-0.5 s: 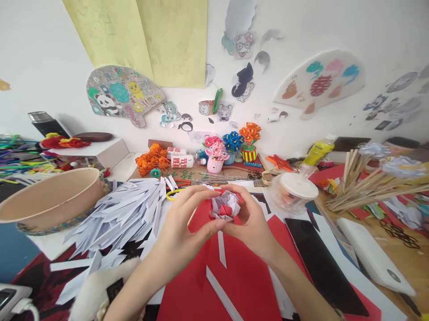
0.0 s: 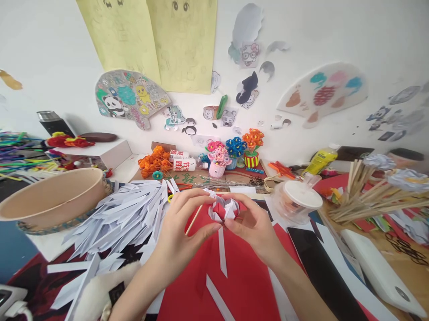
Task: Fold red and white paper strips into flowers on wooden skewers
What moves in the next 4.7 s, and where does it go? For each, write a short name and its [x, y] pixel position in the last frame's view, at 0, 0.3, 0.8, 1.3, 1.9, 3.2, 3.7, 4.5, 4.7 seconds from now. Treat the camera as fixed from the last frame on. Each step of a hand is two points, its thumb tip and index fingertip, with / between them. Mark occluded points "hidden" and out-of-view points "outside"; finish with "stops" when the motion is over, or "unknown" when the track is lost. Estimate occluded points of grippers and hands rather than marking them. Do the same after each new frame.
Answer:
red and white folded paper flower: [224, 210] [222, 210] [223, 214] [220, 214] [221, 221] [223, 234] [224, 241] [244, 204] [243, 206]
left hand: [218, 222]/[217, 205] [213, 219]/[215, 210] [211, 219]/[217, 212] [212, 222]/[214, 197] [207, 220]/[213, 202] [223, 243]/[221, 225] [224, 244]/[220, 239] [240, 208]/[243, 207] [236, 208]/[240, 212]
right hand: [225, 221]/[224, 199] [226, 221]/[224, 200] [224, 229]/[221, 193] [217, 231]/[220, 199] [206, 236]/[208, 201] [231, 229]/[209, 214] [229, 226]/[209, 209] [247, 191]/[242, 198] [245, 194]/[243, 200]

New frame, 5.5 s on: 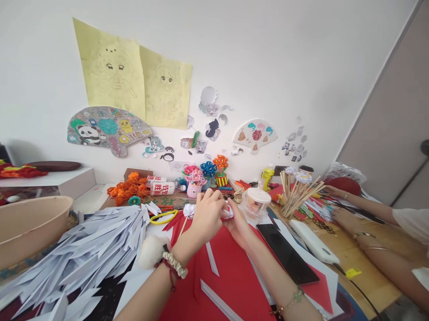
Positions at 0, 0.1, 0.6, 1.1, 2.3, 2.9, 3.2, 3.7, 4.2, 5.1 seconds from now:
red and white folded paper flower: [227, 210] [226, 210] [229, 211] [229, 210] [241, 207] [241, 209] [239, 208] [234, 204] [236, 198] [244, 202]
red and white paper flower on a wooden skewer: [189, 210] [189, 210] [189, 210] [189, 210] [189, 210] [189, 210] [189, 210] [193, 210] [210, 179] [220, 194]
left hand: [219, 211]/[225, 214] [217, 212]/[225, 214] [229, 212]/[229, 215] [218, 211]/[228, 210] [244, 221]/[253, 197] [242, 227]/[245, 198] [238, 216]/[237, 194] [192, 215]/[187, 212] [201, 191]/[204, 190] [215, 194]/[223, 190]
right hand: [227, 198]/[225, 207] [226, 199]/[225, 208] [228, 198]/[226, 206] [229, 198]/[227, 208] [254, 193]/[236, 194] [255, 192]/[236, 192] [244, 192]/[235, 195] [238, 196]/[235, 196] [243, 194]/[237, 192] [259, 207]/[246, 187]

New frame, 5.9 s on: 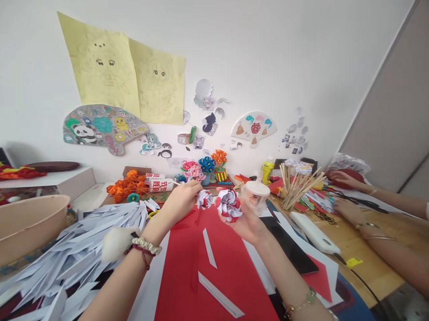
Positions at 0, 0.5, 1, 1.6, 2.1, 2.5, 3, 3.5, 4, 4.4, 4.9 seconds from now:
red and white folded paper flower: [229, 204] [232, 202] [233, 204] [239, 199] [235, 195] [237, 198] [236, 197] [239, 199] [236, 201] [236, 204] [238, 207]
red and white paper flower on a wooden skewer: [204, 199] [213, 218] stops
left hand: [193, 195]/[201, 198] [206, 193]/[211, 192] [229, 194]/[226, 199] [238, 203]/[233, 212] [234, 204]/[230, 215] [237, 206]/[232, 215] [232, 194]/[231, 198] [235, 207]/[235, 211] [234, 212]/[237, 211] [230, 203]/[232, 212] [229, 195]/[231, 205]
right hand: [241, 197]/[222, 189] [239, 189]/[225, 186] [233, 191]/[228, 193] [240, 187]/[232, 189] [238, 188]/[231, 192] [240, 187]/[233, 190] [241, 185]/[230, 184] [241, 187]/[230, 187] [237, 188]/[225, 191] [234, 190]/[227, 193] [235, 192]/[231, 199]

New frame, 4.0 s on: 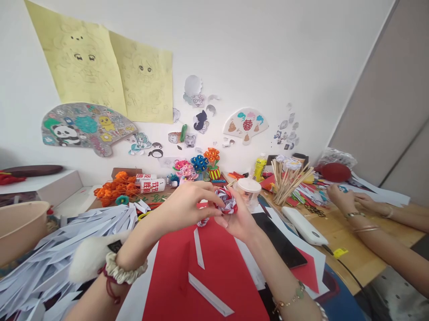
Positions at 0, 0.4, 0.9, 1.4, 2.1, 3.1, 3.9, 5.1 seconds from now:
red and white folded paper flower: [225, 201] [225, 203] [227, 206] [234, 198] [232, 199] [232, 199] [231, 196] [228, 200]
left hand: [222, 211]/[225, 211] [218, 203]/[221, 211] [217, 195]/[220, 205] [233, 199]/[228, 190] [228, 194]/[228, 202] [224, 201]/[223, 203] [225, 206]/[224, 215] [214, 196]/[216, 206]
right hand: [226, 187]/[214, 191] [223, 189]/[216, 193] [224, 191]/[220, 198] [237, 183]/[226, 185] [235, 184]/[224, 186] [237, 182]/[222, 186] [240, 184]/[227, 184] [229, 189]/[220, 190]

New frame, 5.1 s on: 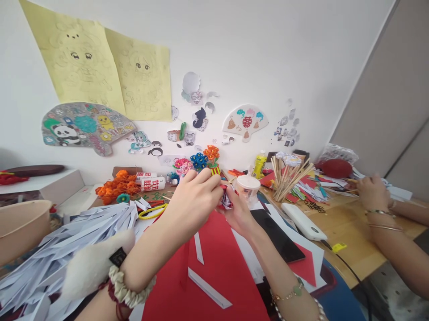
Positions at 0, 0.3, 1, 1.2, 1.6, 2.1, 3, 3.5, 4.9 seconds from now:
red and white folded paper flower: [226, 196] [226, 196] [221, 206] [220, 205] [222, 202] [222, 207] [217, 198] [219, 197] [219, 204]
left hand: [212, 192]/[213, 203] [213, 192]/[213, 199] [214, 194]/[213, 201] [214, 196]/[214, 204] [212, 206]/[207, 214] [207, 205]/[207, 212] [212, 191]/[208, 201] [215, 188]/[214, 198] [217, 192]/[223, 196]
right hand: [226, 186]/[217, 187] [227, 190]/[216, 185] [210, 213]/[214, 209] [216, 203]/[213, 203] [217, 205]/[212, 198] [211, 213]/[215, 211] [213, 205]/[209, 183] [219, 207]/[215, 184] [222, 203]/[212, 191]

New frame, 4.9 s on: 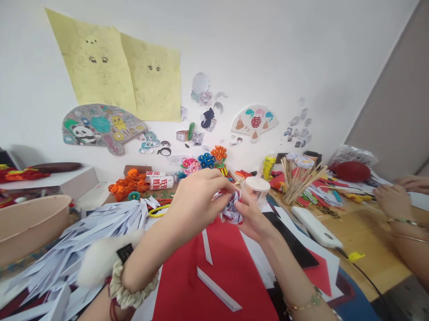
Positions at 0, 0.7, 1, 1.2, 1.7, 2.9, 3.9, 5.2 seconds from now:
red and white folded paper flower: [231, 205] [233, 204] [234, 202] [232, 200] [233, 197] [235, 188] [230, 188] [229, 194]
left hand: [229, 193]/[234, 196] [229, 196]/[225, 204] [230, 197]/[227, 206] [229, 199]/[232, 197] [228, 195]/[229, 203] [226, 188]/[225, 189] [217, 177]/[215, 183] [222, 182]/[218, 189]
right hand: [234, 204]/[223, 191] [234, 197]/[225, 194] [235, 195]/[224, 188] [235, 195]/[224, 185] [233, 189]/[227, 180] [236, 192]/[234, 169] [238, 192]/[238, 175] [228, 203]/[229, 182]

